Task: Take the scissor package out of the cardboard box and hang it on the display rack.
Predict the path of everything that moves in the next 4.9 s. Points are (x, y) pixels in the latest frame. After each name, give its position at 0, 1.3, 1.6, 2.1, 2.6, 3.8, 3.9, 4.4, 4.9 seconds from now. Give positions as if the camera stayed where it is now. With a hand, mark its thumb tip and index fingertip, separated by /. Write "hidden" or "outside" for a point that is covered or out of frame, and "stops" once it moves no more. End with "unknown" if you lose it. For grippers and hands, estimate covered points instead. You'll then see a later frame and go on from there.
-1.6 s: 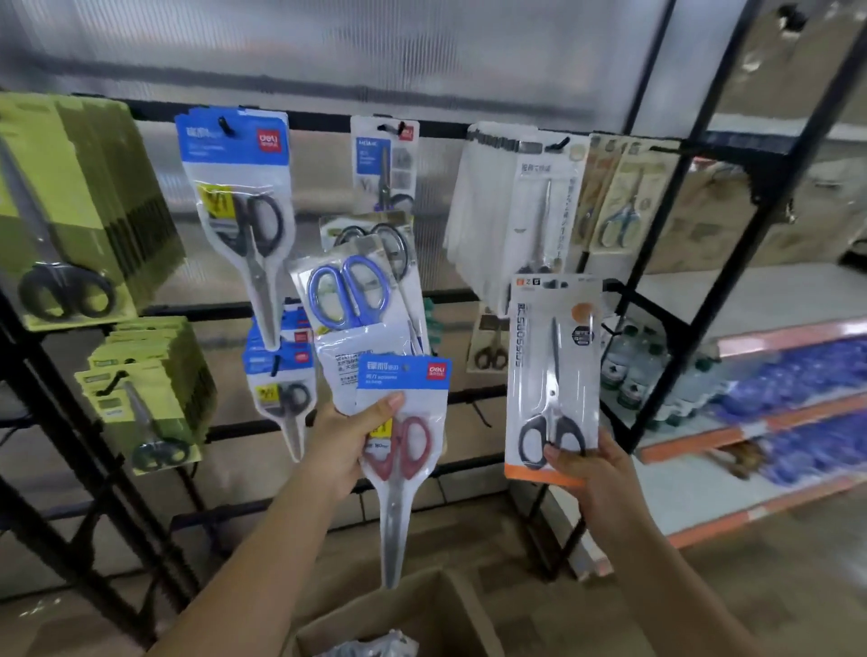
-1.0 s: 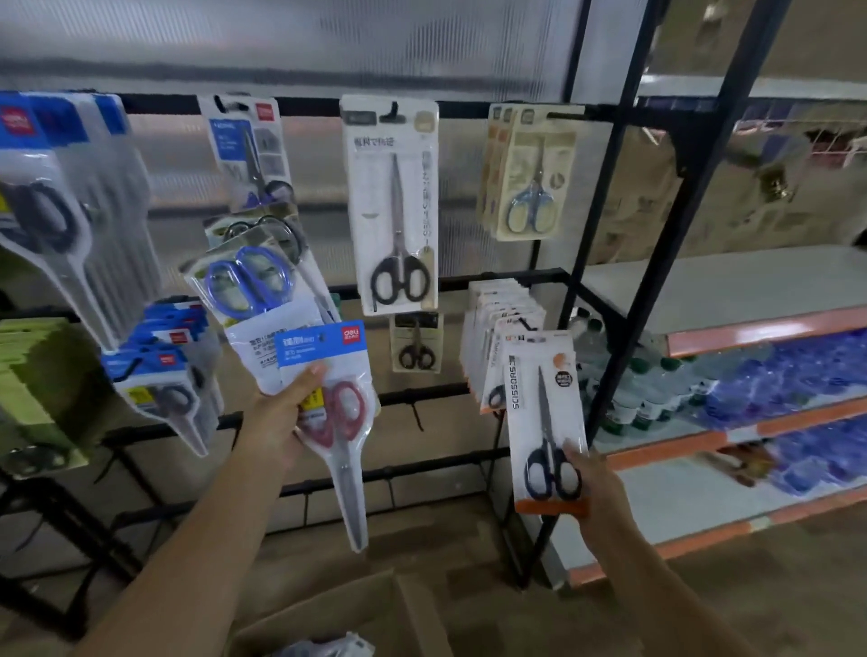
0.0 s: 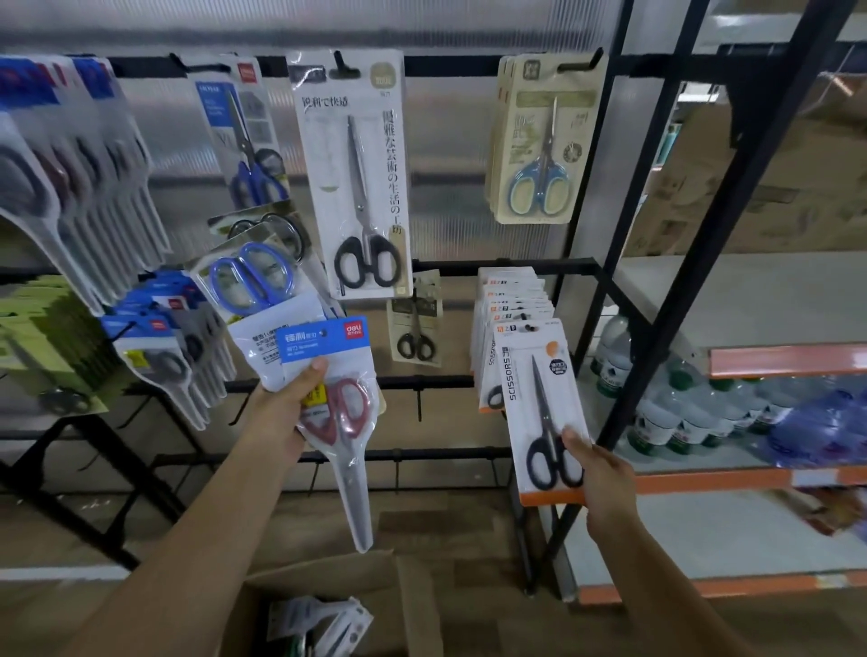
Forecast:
white and orange scissors package: (543, 417) (515, 370) stops
red-handled scissors package: (339, 417) (275, 414) (176, 455) outside outside outside outside outside outside
blue-handled scissors package: (263, 301) (198, 297) (103, 374) outside outside outside outside outside outside
black-handled scissors white card package: (271, 237) (211, 238) (107, 300) outside outside outside outside outside outside
beige package of purple scissors: hidden hidden hidden (15, 368) (56, 418) outside outside outside outside
left hand: (325, 365)/(319, 349) (265, 346)/(298, 332) (197, 380)/(248, 358) (41, 437)/(107, 411) (46, 412)/(59, 402) outside outside outside outside
right hand: (559, 431)/(554, 446) (331, 445)/(327, 418) (289, 471)/(273, 440) (166, 498)/(147, 471) (160, 483)/(159, 449) (107, 417)/(100, 422) (111, 425)/(102, 430) (133, 407)/(124, 417) outside/(7, 402)

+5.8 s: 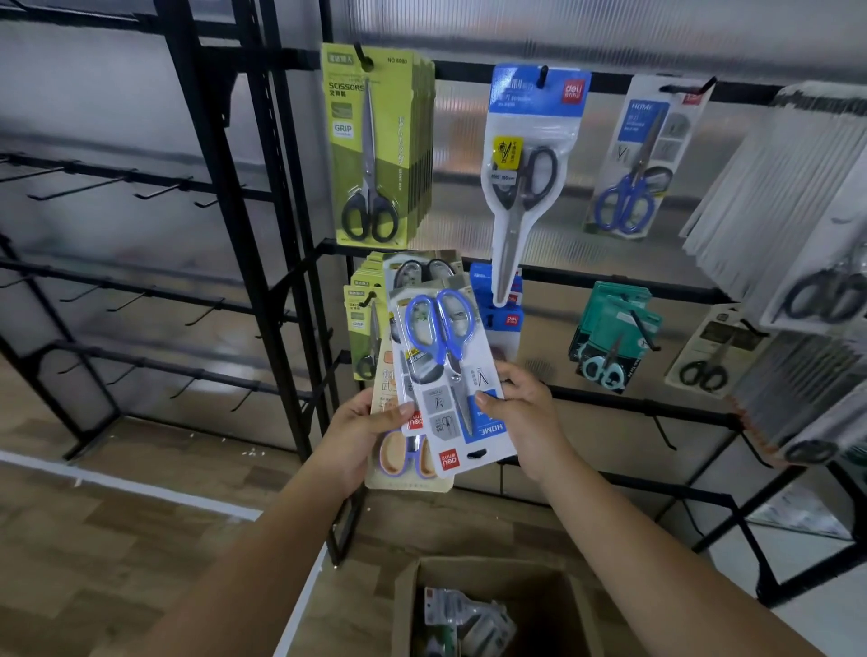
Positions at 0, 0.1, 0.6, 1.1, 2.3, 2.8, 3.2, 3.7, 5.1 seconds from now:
blue-handled scissors package: (451, 373) (451, 374) (448, 398) (499, 329) (723, 159) (715, 99) (715, 99) (715, 99) hidden
black-handled scissors white card package: (425, 282) (426, 274) (379, 351) (398, 334) (486, 258) (475, 246) (565, 249) (659, 191) (651, 166)
beige package of purple scissors: (404, 427) (404, 424) (386, 373) (430, 351) (479, 307) (473, 301) (466, 297) (478, 296) outside
left hand: (413, 414)/(417, 390) (415, 409)/(417, 384) (370, 355)/(389, 350) (423, 346)/(428, 329) (441, 281)/(471, 278) (428, 277)/(468, 271) (475, 297)/(490, 282) (475, 294)/(481, 274) (711, 402)/(710, 404)
right hand: (473, 396)/(476, 367) (469, 396)/(471, 372) (489, 398)/(478, 372) (520, 356)/(517, 356) (740, 142)/(765, 66) (649, 148)/(641, 131) (623, 212)/(653, 171) (709, 131)/(730, 69) outside

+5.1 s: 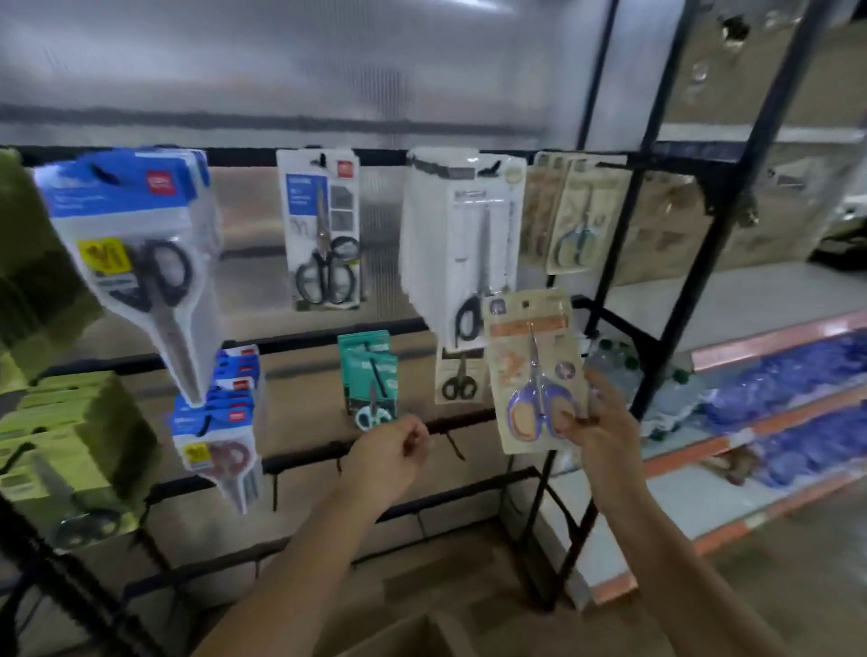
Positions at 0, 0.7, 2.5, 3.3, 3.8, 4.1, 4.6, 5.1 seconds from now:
beige package of purple scissors: (535, 371) (725, 214) hidden hidden hidden hidden hidden (606, 221)
white and orange scissors package: hidden hidden outside outside outside outside (307, 558) (327, 335)
blue and white scissors pouch: hidden hidden hidden outside outside outside (417, 583) (439, 434)
blue and white scissors pouch: hidden hidden hidden outside outside outside (311, 506) (349, 275)
left hand: (429, 437)/(431, 438) (556, 338)/(549, 327) outside outside outside outside (313, 615)/(326, 622) (321, 326)/(332, 319)
right hand: (554, 415)/(562, 367) (691, 236)/(692, 202) outside outside outside outside (367, 601)/(367, 590) (383, 409)/(374, 386)

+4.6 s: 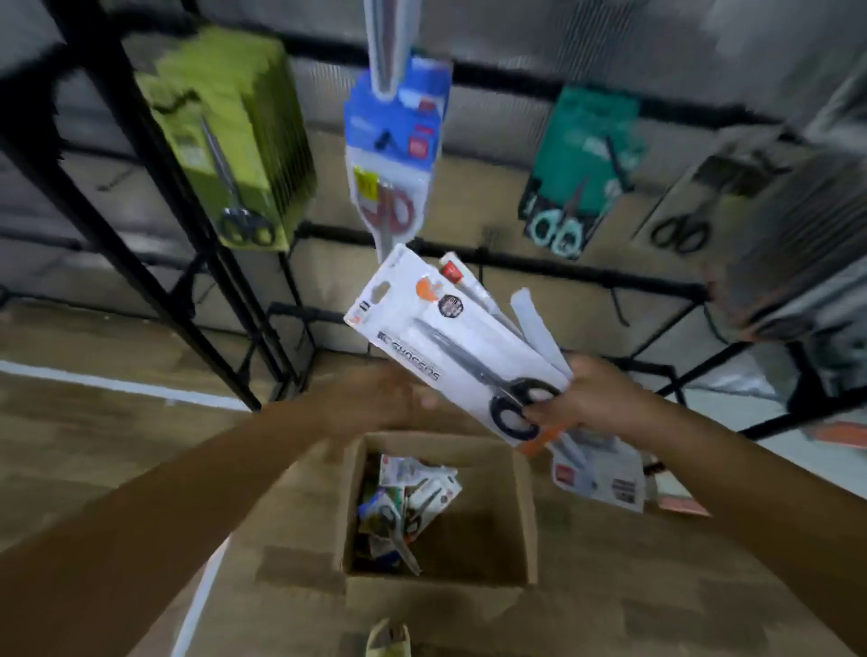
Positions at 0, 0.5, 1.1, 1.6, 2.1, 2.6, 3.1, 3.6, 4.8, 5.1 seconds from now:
white and orange scissors package: (461, 350) outside (717, 64) outside outside (507, 311) (315, 289) (254, 240) outside outside
blue and white scissors pouch: (583, 433) (819, 255) hidden (848, 9) (807, 47) (575, 302) (440, 262) (402, 235) (374, 202) (374, 202)
blue and white scissors pouch: (477, 295) outside (648, 312) (717, 321) (739, 312) (524, 467) (333, 434) (264, 382) (180, 260) outside
left hand: (451, 406)/(455, 417) outside outside outside outside (538, 311)/(542, 273) (323, 284)/(320, 258) (256, 233)/(263, 211) (57, 43)/outside outside
right hand: (511, 421)/(520, 412) (744, 162)/(767, 100) unknown

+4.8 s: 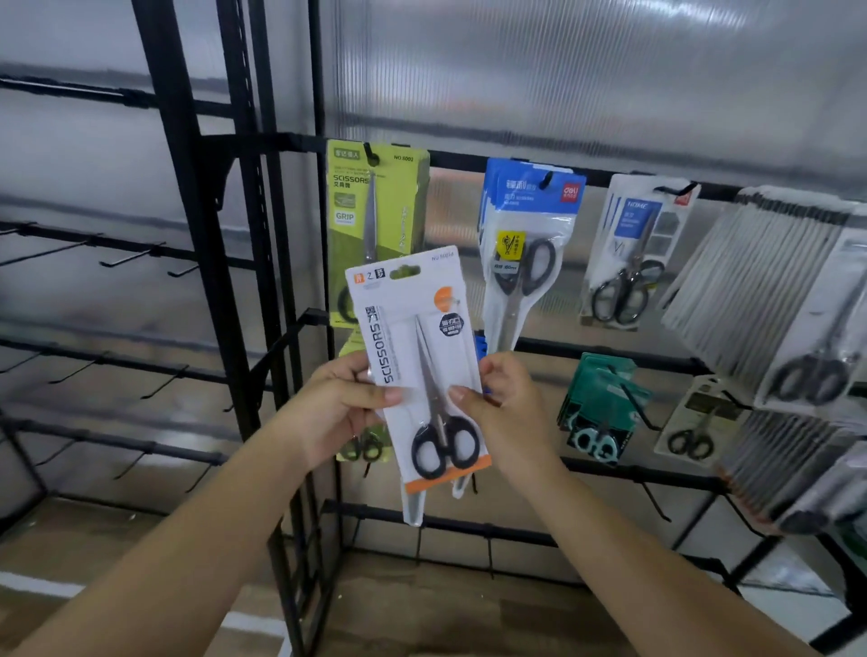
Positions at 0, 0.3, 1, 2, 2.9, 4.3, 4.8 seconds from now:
white and orange scissors package: (420, 368) (498, 330) outside outside outside (811, 480) (811, 480)
blue and white scissors pouch: (412, 499) (438, 338) (681, 347) (734, 474) (715, 462) (487, 462) (484, 423)
left hand: (400, 400)/(415, 362) (476, 372)/(472, 335) (692, 338)/(694, 308) (740, 467)/(757, 447) (739, 456)/(721, 433) (455, 440)/(455, 427) (471, 489)/(467, 474)
right hand: (449, 388)/(469, 377) (511, 361)/(538, 350) outside outside outside (502, 442)/(498, 396) (525, 506)/(514, 480)

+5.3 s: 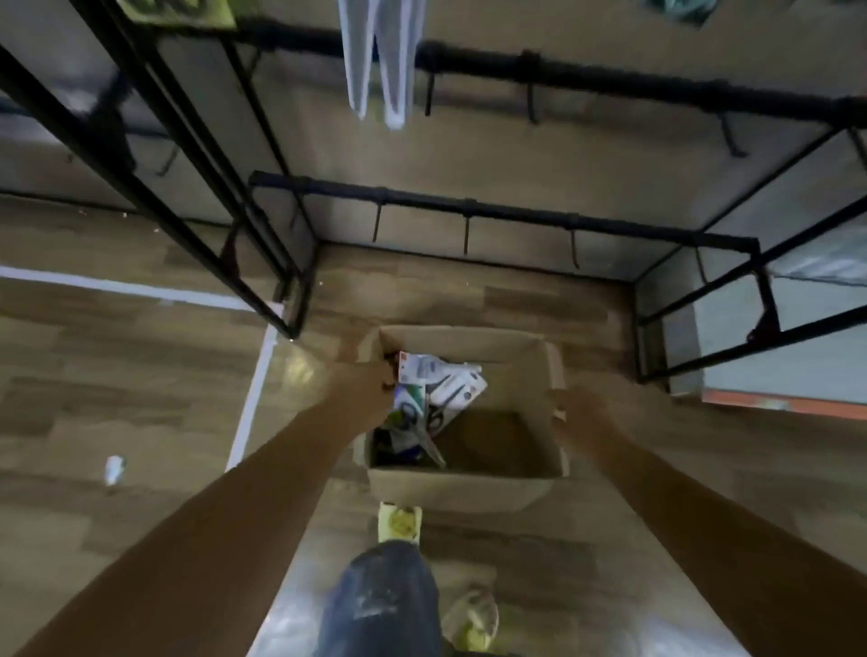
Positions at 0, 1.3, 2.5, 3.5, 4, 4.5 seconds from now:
green scissors package: hidden (415, 395) (455, 403) outside hidden hidden
bunch of blue-topped scissors pouches: (409, 427) (446, 409) (479, 405) outside hidden hidden
left hand: (388, 387)/(388, 379) (415, 398)/(421, 399) (424, 414)/(420, 415) outside unknown
right hand: (551, 416)/(543, 400) (434, 412)/(435, 411) (477, 406)/(486, 402) outside unknown

